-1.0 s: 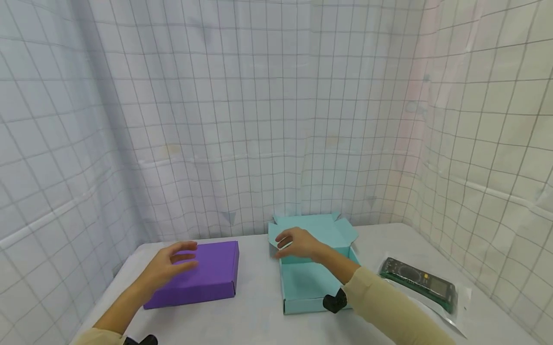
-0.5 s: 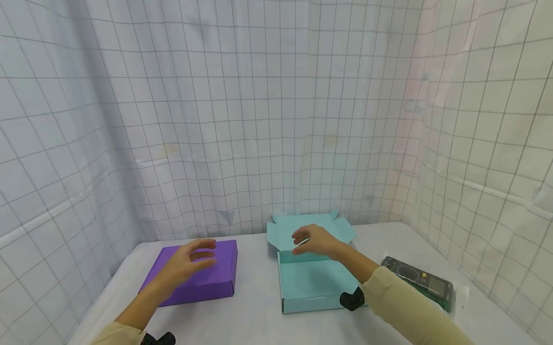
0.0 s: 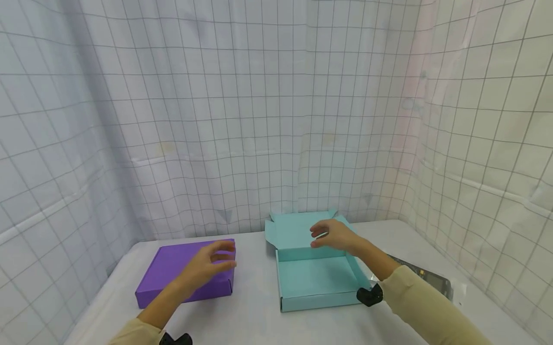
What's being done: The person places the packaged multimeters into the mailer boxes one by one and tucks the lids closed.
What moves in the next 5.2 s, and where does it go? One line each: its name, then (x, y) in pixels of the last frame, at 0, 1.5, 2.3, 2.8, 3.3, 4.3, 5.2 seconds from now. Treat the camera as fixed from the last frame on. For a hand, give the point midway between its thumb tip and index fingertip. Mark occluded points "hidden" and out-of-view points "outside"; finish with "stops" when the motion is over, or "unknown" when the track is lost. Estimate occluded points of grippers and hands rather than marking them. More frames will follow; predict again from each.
green multimeter in a plastic bag: (422, 275) (422, 275) (415, 283) (415, 283) (415, 276) (388, 254) (362, 251)
left hand: (228, 253) (271, 278) (271, 284) stops
right hand: (301, 238) (374, 250) (394, 273) (393, 275) (394, 268) (368, 252) (342, 249)

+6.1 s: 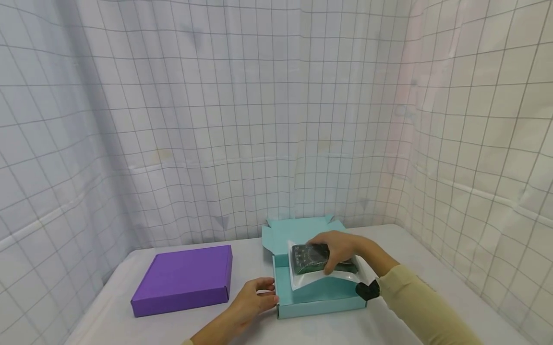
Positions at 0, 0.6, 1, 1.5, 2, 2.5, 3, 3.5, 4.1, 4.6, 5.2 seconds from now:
green multimeter in a plastic bag: (323, 262) (316, 272) (314, 276) (311, 281) stops
left hand: (268, 290) (269, 290) (268, 289) (268, 290) (268, 290) (268, 289) (261, 267) (251, 240) (254, 237) (263, 233) (264, 234)
right hand: (305, 259) (297, 269) (296, 275) (293, 280) (293, 278) (298, 267) (308, 251) (319, 231) (335, 228) (332, 227) (331, 228)

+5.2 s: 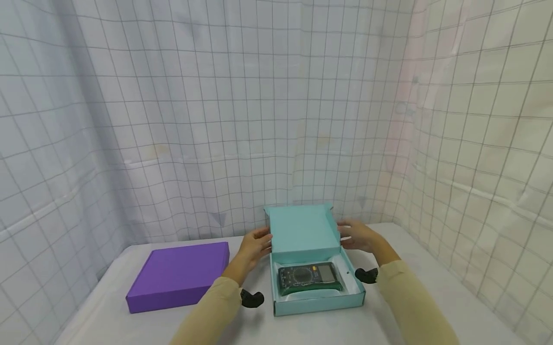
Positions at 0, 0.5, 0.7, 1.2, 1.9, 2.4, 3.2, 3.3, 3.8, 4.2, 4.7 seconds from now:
teal mailer box: (311, 265) (310, 262) (311, 260) (311, 259) (311, 257) (312, 260) (314, 266) (315, 268) (315, 270) (315, 274) (316, 276)
left hand: (262, 231) (262, 232) (262, 231) (263, 233) (264, 238) (265, 247) (265, 253) (265, 254) (262, 247) (260, 245) (263, 253)
right hand: (328, 226) (329, 225) (330, 225) (331, 227) (332, 231) (333, 236) (333, 246) (334, 248) (339, 243) (349, 232) (342, 247)

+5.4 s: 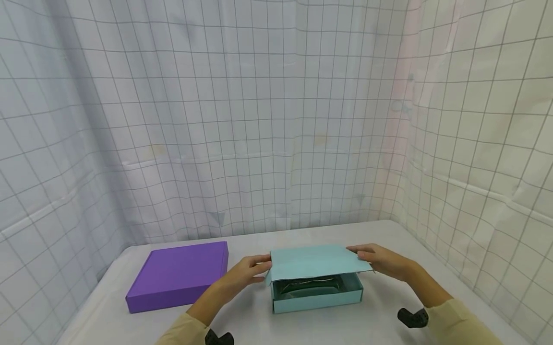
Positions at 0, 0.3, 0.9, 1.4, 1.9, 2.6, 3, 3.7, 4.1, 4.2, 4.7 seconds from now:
left hand: (263, 259) (263, 260) (264, 264) (264, 269) (264, 271) (265, 273) (267, 276) (267, 276) (262, 291) (259, 299) (262, 311)
right hand: (342, 250) (342, 252) (341, 256) (341, 259) (342, 263) (341, 266) (339, 271) (314, 286) stops

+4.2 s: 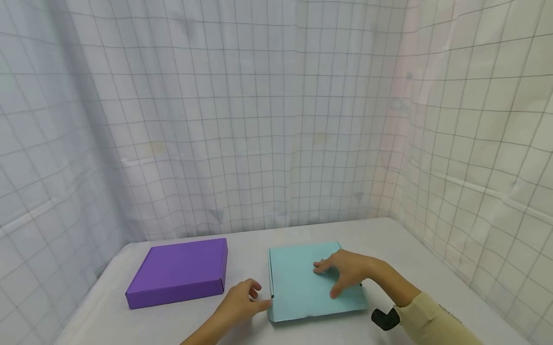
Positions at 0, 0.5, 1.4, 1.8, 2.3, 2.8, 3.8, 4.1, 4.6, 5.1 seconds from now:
left hand: (258, 295) (261, 307) (265, 311) (265, 310) (267, 297) (283, 293) (284, 294) (285, 294) (271, 286) (268, 295)
right hand: (312, 284) (311, 283) (311, 283) (314, 279) (327, 276) (349, 279) (353, 300) (353, 298) (352, 294) (350, 291)

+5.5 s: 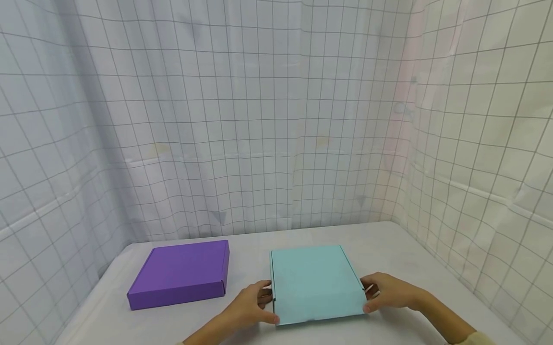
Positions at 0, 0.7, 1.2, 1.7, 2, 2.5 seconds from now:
teal mailer box: (316, 282) (316, 281) (316, 278) (317, 274) (319, 268) hidden
left hand: (267, 299) (268, 300) (267, 299) (270, 293) (273, 286) unknown

